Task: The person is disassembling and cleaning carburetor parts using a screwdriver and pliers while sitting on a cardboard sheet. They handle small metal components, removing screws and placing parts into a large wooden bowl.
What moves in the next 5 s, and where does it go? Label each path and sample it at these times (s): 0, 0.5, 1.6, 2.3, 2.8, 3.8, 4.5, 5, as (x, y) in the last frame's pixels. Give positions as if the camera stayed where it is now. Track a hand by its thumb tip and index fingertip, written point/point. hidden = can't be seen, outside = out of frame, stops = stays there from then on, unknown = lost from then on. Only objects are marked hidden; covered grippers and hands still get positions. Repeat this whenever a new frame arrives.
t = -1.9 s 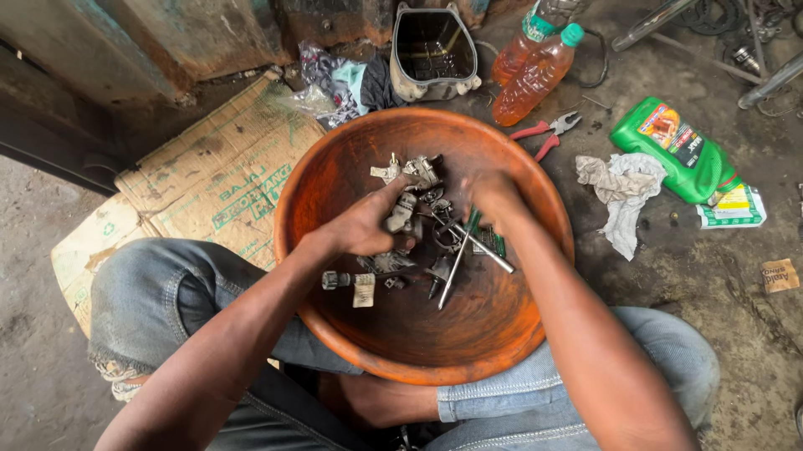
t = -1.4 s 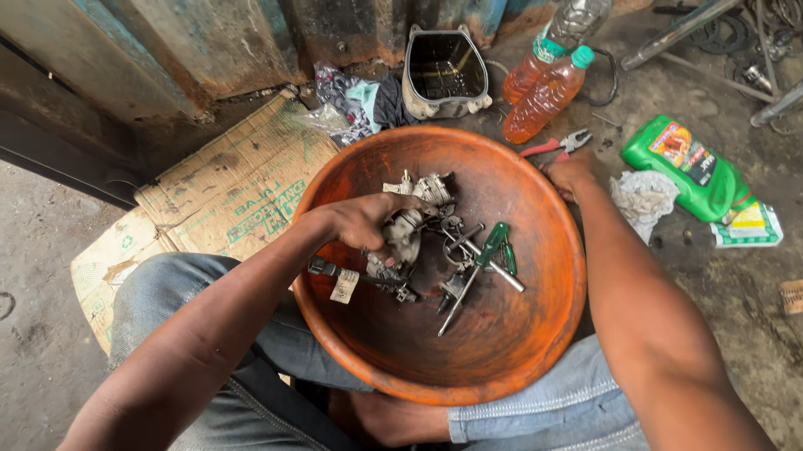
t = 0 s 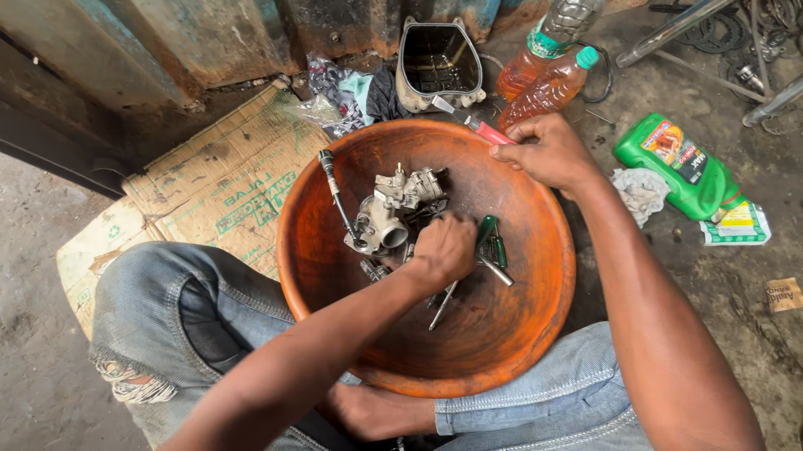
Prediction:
red-handled pliers: (487, 132) (487, 149) (463, 227) (463, 227) (463, 227) (463, 227) (464, 238) (469, 239)
metal T-handle wrench: (487, 262) hidden (360, 144) (355, 141) (351, 138) (364, 135) (376, 148) (390, 155)
small unlabelled bottle of amber liquid: (547, 91) (547, 91) (566, 151) (484, 95) (474, 70) (422, 43) stops
left hand: (465, 248)/(458, 242) (459, 217)/(458, 194) (367, 151)/(366, 160) (364, 152)/(363, 163) (360, 151)/(359, 160) (371, 146)/(368, 158) (380, 155)/(372, 168) (381, 157)/(375, 168)
right hand: (494, 154)/(501, 151) (517, 130)/(503, 145) (586, 188)/(610, 172) (470, 126)/(506, 87) (459, 103)/(484, 81) (436, 99)/(442, 85) (444, 231)/(470, 200) (453, 237)/(482, 221)

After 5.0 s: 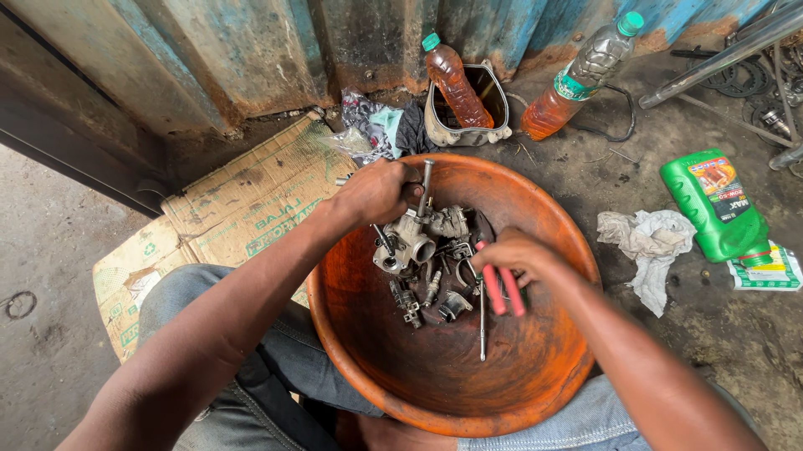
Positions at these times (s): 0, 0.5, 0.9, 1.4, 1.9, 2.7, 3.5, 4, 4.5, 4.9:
red-handled pliers: (496, 269) (499, 165) (480, 176) (493, 177) (460, 148) (485, 157) (485, 186) (483, 193) (471, 197) (471, 195)
metal T-handle wrench: (424, 187) (429, 189) (429, 185) (429, 187) (426, 188) (419, 191) (437, 193) (415, 198) (410, 207) (411, 207)
left hand: (412, 188)/(406, 197) (412, 192)/(410, 201) (415, 191)/(414, 192) (410, 190)/(400, 204) (408, 190)/(404, 198) (409, 207)/(399, 209) (421, 247)/(411, 222) (404, 214)/(394, 214) (379, 213)/(377, 226) (389, 211)/(387, 222)
right hand: (478, 266)/(505, 251) (488, 174)/(480, 138) (467, 177)/(446, 151) (469, 183)/(474, 178) (487, 205)/(458, 129) (501, 196)/(484, 130) (499, 232)/(490, 168) (501, 237)/(490, 172) (491, 241)/(472, 177) (491, 242)/(473, 174)

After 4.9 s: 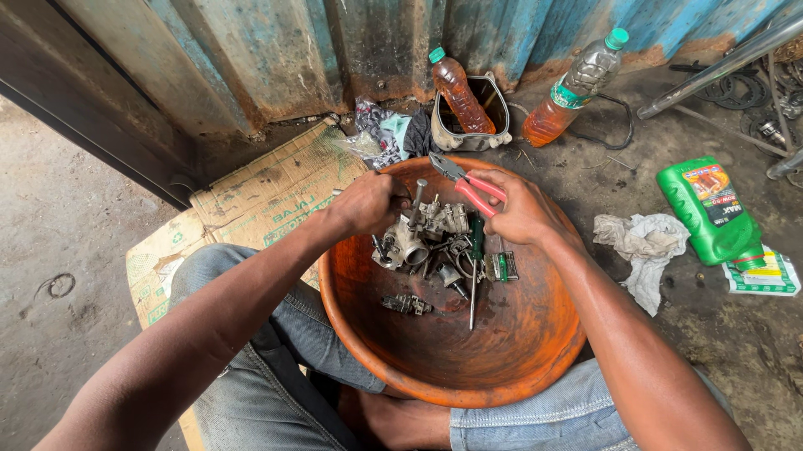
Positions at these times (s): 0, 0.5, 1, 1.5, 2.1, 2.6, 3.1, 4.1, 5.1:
red-handled pliers: (468, 185) (435, 192) (459, 151) (480, 166) (475, 168) (476, 171) (477, 153) (457, 142) (493, 208)
metal T-handle wrench: (415, 200) (416, 203) (417, 207) (411, 177) (417, 182) (416, 183) (417, 186) (411, 188) (379, 188)
left hand: (395, 203)/(393, 213) (388, 204)/(392, 215) (396, 214)/(401, 214) (398, 185)/(391, 192) (405, 193)/(403, 194) (405, 191)/(403, 192) (400, 195)/(394, 202) (395, 200)/(389, 206) (422, 234)/(401, 221)
right hand: (487, 234)/(472, 172) (479, 229)/(446, 172) (484, 220)/(472, 152) (497, 219)/(482, 172) (496, 227)/(479, 177) (494, 229)/(477, 181) (493, 223)/(475, 162) (491, 211)/(482, 151) (473, 245)/(489, 218)

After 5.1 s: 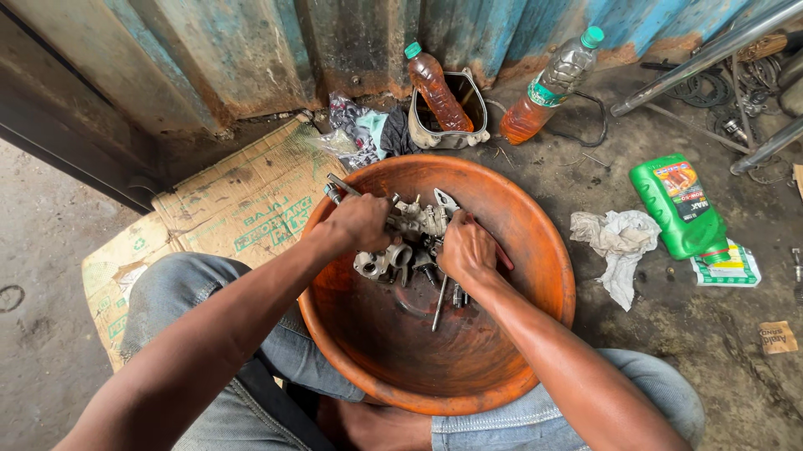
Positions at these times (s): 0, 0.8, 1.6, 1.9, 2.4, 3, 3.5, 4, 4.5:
red-handled pliers: (467, 223) (436, 211) stops
green-handled long screwdriver: (445, 281) hidden (409, 224) (435, 180) (435, 169) (408, 165) (393, 188) (393, 189) (395, 170)
metal T-handle wrench: (351, 192) (361, 195) (363, 210) stops
left hand: (398, 238)/(376, 224) (393, 249)/(386, 213) (388, 257)/(380, 224) (399, 258)/(387, 227) (401, 252)/(407, 227) (402, 255)/(397, 236) (404, 257)/(386, 247) (405, 260)/(385, 252) (402, 260)/(381, 253)
right hand: (450, 247)/(467, 219) (422, 240)/(440, 233) (432, 245)/(418, 223) (454, 190)/(457, 180) (486, 99)/(457, 108) (460, 89)/(435, 104) (438, 94)/(430, 109) (435, 99)/(427, 116) (431, 107)/(419, 116)

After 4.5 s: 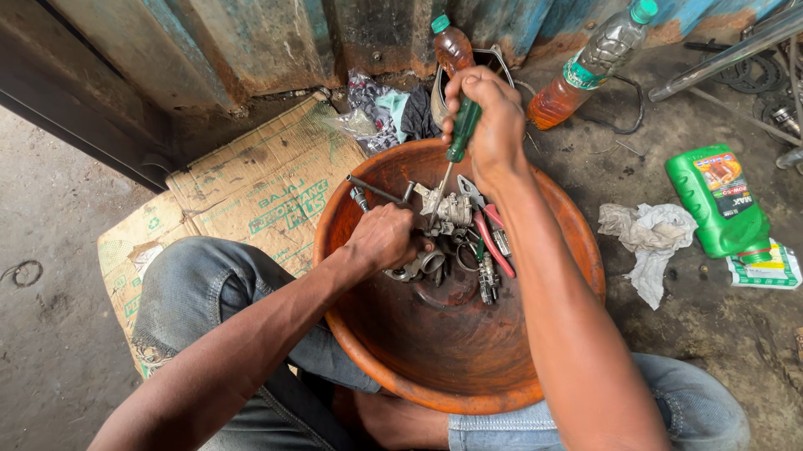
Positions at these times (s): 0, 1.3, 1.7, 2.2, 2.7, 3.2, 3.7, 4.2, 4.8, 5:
green-handled long screwdriver: (452, 163) (458, 179) (504, 218) (508, 224) (524, 254) (514, 264) (512, 266) (515, 269) (513, 286) (511, 285)
metal carburetor with attached cable: (414, 257) (411, 263) (426, 265) (423, 272) (439, 260) (425, 248) (424, 247) (431, 253) (435, 251) (436, 248)
left hand: (429, 248)/(406, 239) (425, 257)/(409, 242) (437, 275)/(411, 253) (427, 273)/(428, 233) (434, 290)/(443, 257) (429, 272)/(425, 240) (435, 267)/(425, 246) (438, 274)/(428, 252) (423, 267)/(419, 250) (428, 268)/(427, 248)
right hand: (473, 81)/(460, 91) (497, 98)/(488, 116) (521, 150)/(513, 148) (553, 189)/(572, 173) (540, 266)/(530, 251) (530, 273)/(522, 263) (524, 272)/(517, 266) (524, 271)/(517, 273) (521, 292)/(513, 289) (518, 293)/(509, 292)

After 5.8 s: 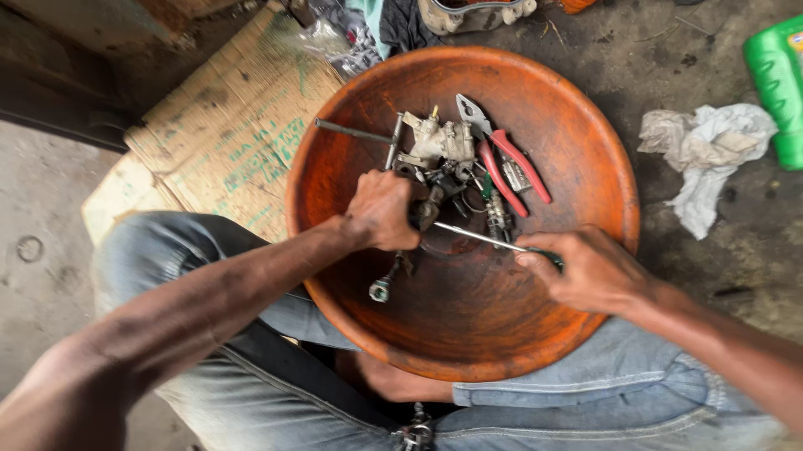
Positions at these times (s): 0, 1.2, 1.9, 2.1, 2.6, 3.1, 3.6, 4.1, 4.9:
green-handled long screwdriver: (512, 247) (510, 255) (513, 255) (515, 255) (516, 235) (512, 233) (514, 232) (511, 231) (515, 226)
left hand: (421, 232)/(421, 206) (415, 227)/(415, 208) (424, 227)/(422, 205) (420, 233)/(431, 203) (424, 215)/(425, 191) (418, 223)/(423, 198) (412, 226)/(426, 197) stops
right hand: (525, 263)/(523, 250) (516, 264)/(510, 269) (519, 267)/(515, 259) (529, 267)/(528, 248) (537, 246)/(544, 232) (527, 237)/(531, 215) (543, 239)/(533, 219) (540, 248)/(533, 213) (552, 240)/(534, 212)

